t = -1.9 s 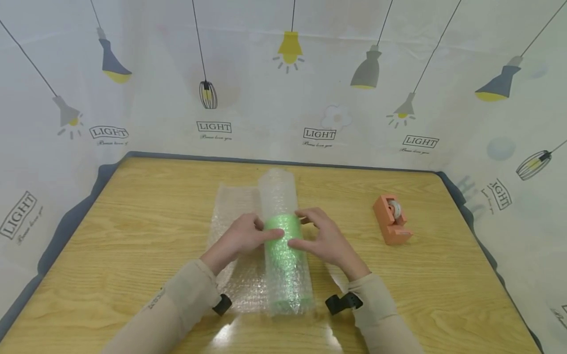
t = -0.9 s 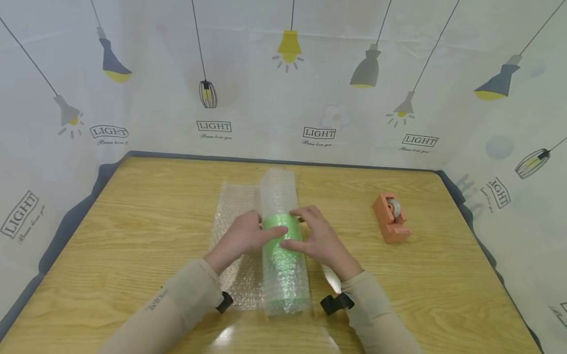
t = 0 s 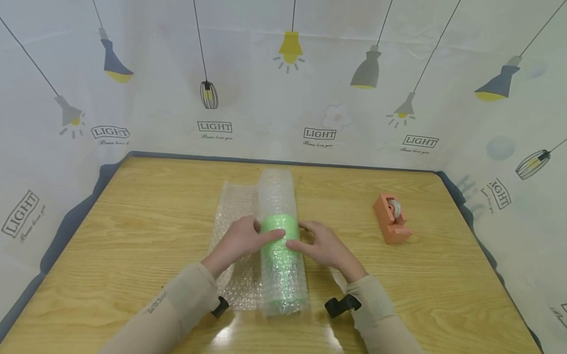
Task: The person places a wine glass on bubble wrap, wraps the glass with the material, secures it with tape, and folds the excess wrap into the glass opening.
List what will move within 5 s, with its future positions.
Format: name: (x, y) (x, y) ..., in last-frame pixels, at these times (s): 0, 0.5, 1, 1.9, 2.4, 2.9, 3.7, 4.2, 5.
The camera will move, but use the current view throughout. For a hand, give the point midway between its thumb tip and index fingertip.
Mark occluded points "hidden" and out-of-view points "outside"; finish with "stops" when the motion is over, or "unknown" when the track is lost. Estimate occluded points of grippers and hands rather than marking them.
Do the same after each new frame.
green wine glass: (281, 246) (280, 245) (281, 246) (275, 246) (271, 247) (268, 246) (272, 247) (277, 248) (272, 249)
left hand: (274, 229) (273, 227) (271, 227) (269, 224) (268, 226) (260, 225) (261, 228) (266, 229) (260, 225)
right hand: (292, 228) (292, 228) (292, 228) (283, 228) (280, 228) (282, 226) (282, 228) (285, 231) (279, 231)

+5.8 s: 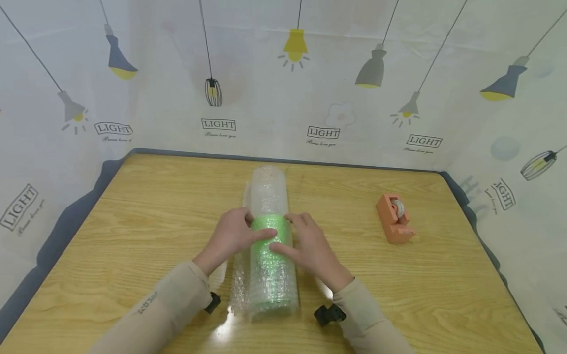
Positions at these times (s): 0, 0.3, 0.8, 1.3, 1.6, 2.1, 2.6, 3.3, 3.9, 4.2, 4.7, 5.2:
green wine glass: (271, 247) (269, 247) (274, 247) (282, 247) (284, 247) (283, 248) (282, 248) (278, 249) (282, 249) (280, 249) (276, 248) (274, 248)
bubble wrap sheet: (268, 244) (267, 244) (273, 244) (281, 245) (283, 245) (283, 245) (281, 245) (278, 246) (282, 246) (280, 245) (276, 245) (274, 245)
left hand: (267, 227) (265, 228) (268, 227) (274, 229) (273, 227) (281, 225) (278, 224) (272, 222) (272, 224) (270, 224) (277, 223) (273, 225)
right hand: (279, 228) (284, 227) (286, 229) (291, 228) (291, 228) (290, 229) (292, 229) (292, 227) (292, 228) (288, 228) (281, 228) (288, 229)

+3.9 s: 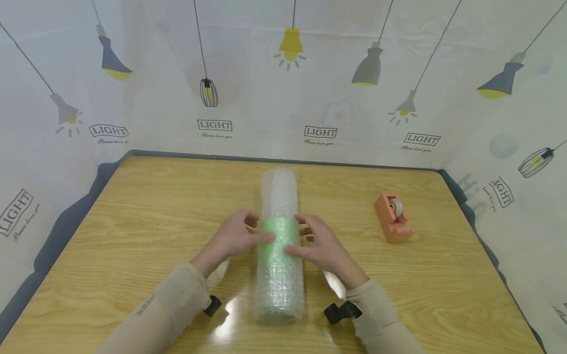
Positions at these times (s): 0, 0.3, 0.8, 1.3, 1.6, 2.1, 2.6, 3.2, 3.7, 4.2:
right hand: (290, 229) (285, 228) (278, 229) (285, 229) (283, 230) (285, 229) (285, 231) (280, 231) (279, 231) (287, 233)

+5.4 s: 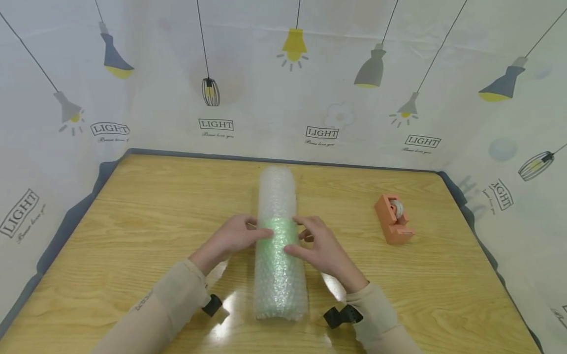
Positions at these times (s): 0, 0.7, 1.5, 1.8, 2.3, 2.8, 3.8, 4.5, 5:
left hand: (266, 224) (271, 219) (265, 221) (268, 224) (268, 221) (283, 225) (288, 233) stops
right hand: (289, 230) (281, 230) (283, 230) (284, 231) (286, 230) (286, 229) (309, 223) (370, 211) (401, 217)

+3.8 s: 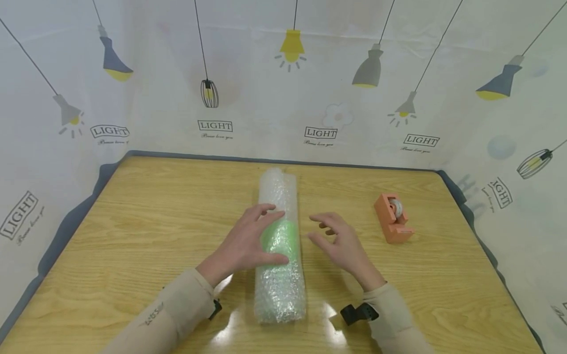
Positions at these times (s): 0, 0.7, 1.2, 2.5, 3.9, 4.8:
right hand: (309, 223) (370, 211) (400, 216) (393, 225) (398, 223) (403, 239)

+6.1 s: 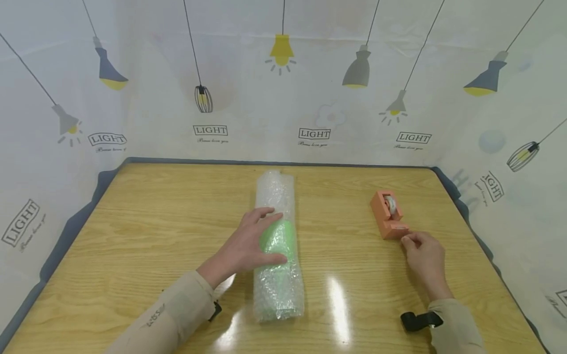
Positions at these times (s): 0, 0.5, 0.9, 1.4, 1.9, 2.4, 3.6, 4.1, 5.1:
piece of clear tape: (404, 235) (405, 236) (404, 238) (399, 240) (373, 241) (343, 240) (299, 236) (290, 235) (287, 237)
right hand: (400, 236) (402, 238) (400, 240) (394, 242) (368, 241) (344, 241) (303, 236) (293, 237) (293, 238)

